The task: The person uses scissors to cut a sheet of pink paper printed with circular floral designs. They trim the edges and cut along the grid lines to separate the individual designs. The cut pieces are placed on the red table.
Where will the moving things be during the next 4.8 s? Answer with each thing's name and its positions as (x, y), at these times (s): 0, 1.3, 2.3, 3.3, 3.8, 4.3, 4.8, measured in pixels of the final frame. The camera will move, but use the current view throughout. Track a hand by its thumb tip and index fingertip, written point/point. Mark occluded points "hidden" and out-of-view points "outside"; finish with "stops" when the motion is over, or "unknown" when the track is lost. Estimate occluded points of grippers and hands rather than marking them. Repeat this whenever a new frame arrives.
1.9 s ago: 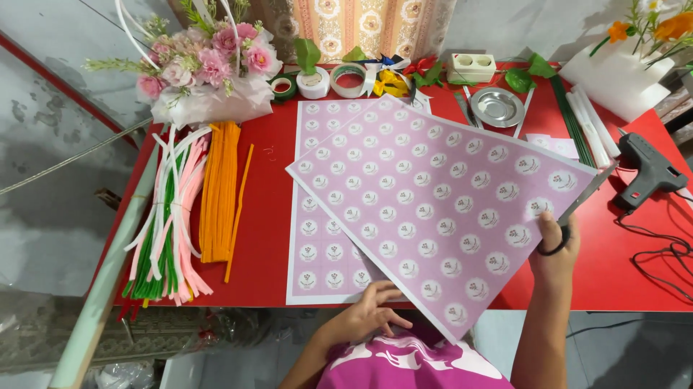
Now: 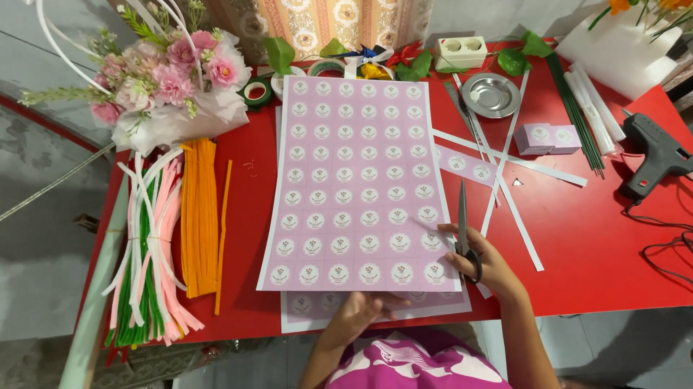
black-handled scissors: (463, 240) (498, 328) (478, 306) (476, 303) stops
left hand: (380, 305)/(371, 325) (418, 263)/(445, 271) (454, 277)/(459, 282) (456, 278)/(454, 291) (456, 271)/(448, 293) (455, 280)/(459, 286) (454, 277)/(452, 285)
right hand: (446, 252)/(441, 230) (497, 348)/(477, 338) (471, 323)/(462, 322) (474, 324)/(458, 318) stops

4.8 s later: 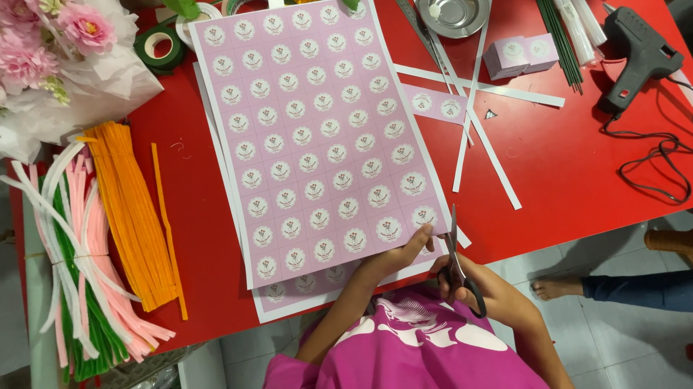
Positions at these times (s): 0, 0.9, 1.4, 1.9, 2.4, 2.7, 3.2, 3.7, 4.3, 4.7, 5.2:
pink sheet with round floral labels: (314, 134) (311, 134) (311, 134) (311, 134) (311, 133) (311, 133) (311, 134) (311, 136) (311, 131) (312, 132) (302, 128)
black-handled scissors: (455, 263) (454, 261) (453, 260) (453, 258) (453, 256) (453, 257) (453, 256) (453, 256) (467, 254) (467, 250) (470, 238)
left hand: (431, 234)/(429, 242) (433, 234)/(428, 243) (403, 228)/(424, 220) (431, 232)/(426, 240) (393, 225)/(418, 220) (393, 222)/(418, 212) (399, 214)/(408, 225) (432, 232)/(419, 243) (219, 273)/(252, 244) (255, 234)/(253, 217) (264, 247)/(263, 226)
right hand: (458, 289)/(435, 279) (455, 284)/(437, 278) (449, 284)/(440, 278) (448, 283)/(442, 277) (446, 280)/(443, 276) (446, 279)/(444, 277) (445, 277)/(446, 276) (449, 282)/(444, 278) (465, 276)/(456, 274) (458, 288)/(455, 271) (469, 263)/(453, 259)

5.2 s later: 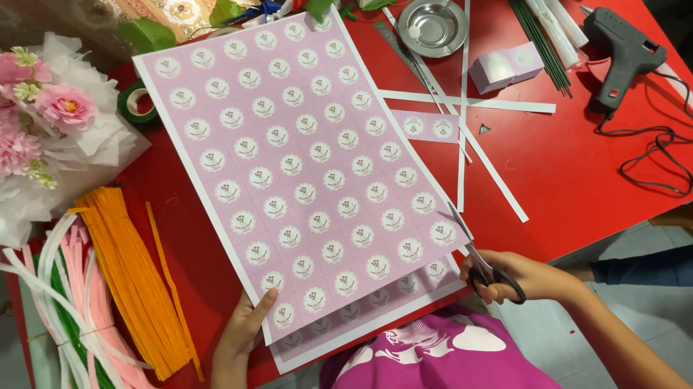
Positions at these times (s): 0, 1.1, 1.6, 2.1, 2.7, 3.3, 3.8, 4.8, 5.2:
black-handled scissors: (481, 263) (465, 246) (464, 246) (464, 247) (464, 247) (465, 247) (466, 250) (466, 253) (472, 252)
right hand: (484, 291)/(466, 284) (462, 262)/(455, 266) (461, 263)/(455, 266) (460, 263)/(455, 267) (459, 263)/(457, 268) (459, 264)/(468, 274) (457, 263)/(471, 273) (461, 279)/(457, 274) (483, 281)/(456, 271)

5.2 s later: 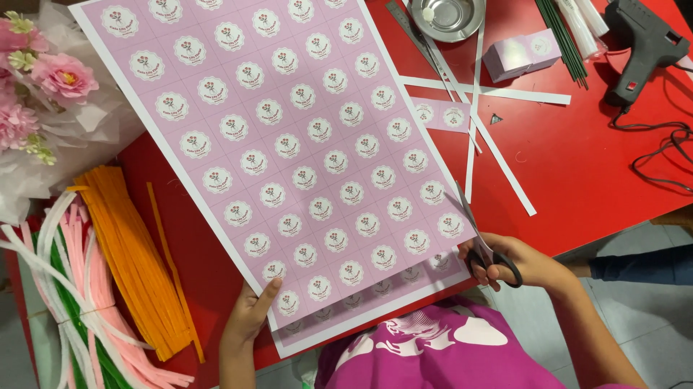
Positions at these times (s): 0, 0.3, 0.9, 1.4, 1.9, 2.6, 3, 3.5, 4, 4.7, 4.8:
pink sheet with round floral labels: (290, 138) (292, 136) (297, 163) (299, 167) (293, 155) (291, 153) (288, 152) (298, 157) (299, 163) (273, 158) (272, 161)
black-handled scissors: (480, 241) (484, 240) (482, 245) (483, 242) (489, 261) (474, 244) (467, 234) (472, 233) (467, 234) (476, 241) (474, 241)
left hand: (277, 280)/(269, 252) (275, 281)/(266, 256) (282, 304)/(270, 281) (277, 307)/(266, 280) (275, 297)/(264, 271) (272, 295)/(257, 267) (273, 296)/(258, 265) (282, 300)/(268, 269) (284, 310)/(276, 279) (278, 323)/(267, 289) (278, 323)/(267, 290)
right hand: (491, 273)/(461, 259) (498, 262)/(468, 259) (482, 273)/(477, 260) (493, 260)/(458, 246) (500, 279)/(475, 284) (487, 258)/(462, 270) (486, 251)/(442, 239) (494, 247)/(445, 227) (475, 261)/(441, 232) (478, 271)/(447, 243) (477, 271)/(448, 246)

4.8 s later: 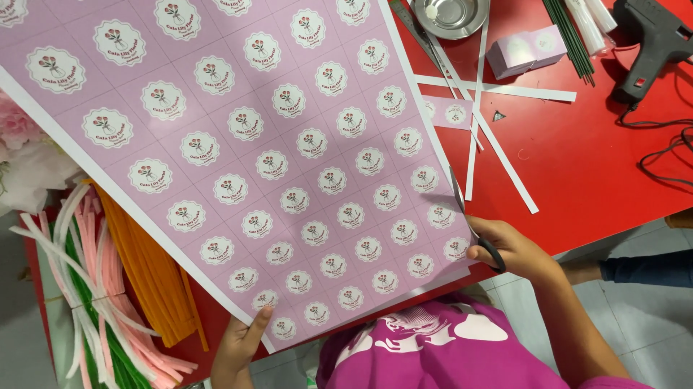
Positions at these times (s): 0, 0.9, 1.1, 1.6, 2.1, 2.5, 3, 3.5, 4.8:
pink sheet with round floral labels: (279, 151) (271, 155) (272, 157) (276, 166) (305, 177) (302, 183) (299, 185) (298, 184) (309, 190)
black-handled scissors: (469, 225) (458, 224) (458, 225) (462, 234) (484, 239) (478, 243) (477, 245) (476, 244) (483, 249)
left hand: (268, 309)/(262, 278) (261, 309)/(252, 280) (262, 310)/(253, 279) (265, 315)/(258, 284) (288, 318)/(291, 294) (285, 322)/(287, 297) (284, 324)/(287, 302) (282, 323)/(287, 304) (290, 326)/(293, 304)
right hand: (469, 250)/(445, 236) (454, 248)/(442, 240) (454, 250)/(444, 241) (463, 261)/(443, 246) (487, 260)/(456, 245) (476, 267)/(456, 253) (474, 266)/(462, 258) (468, 266)/(456, 252) (475, 270)/(465, 259)

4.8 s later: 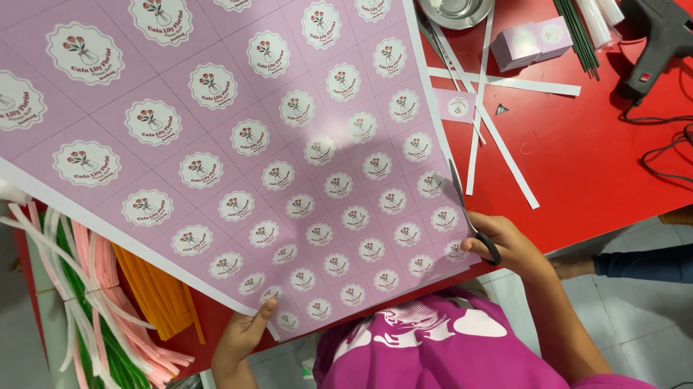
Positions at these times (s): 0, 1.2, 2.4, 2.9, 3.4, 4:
pink sheet with round floral labels: (284, 157) (274, 157) (278, 160) (279, 158) (270, 147) (241, 146)
left hand: (273, 303)/(274, 278) (269, 304)/(272, 284) (269, 306)/(277, 289) (271, 306)/(277, 287) (265, 301)/(272, 285) (238, 283)/(232, 273)
right hand: (462, 243)/(449, 230) (458, 244)/(444, 223) (456, 244)/(445, 225) (456, 246)/(447, 228) (450, 239)/(442, 222) (462, 251)/(466, 239)

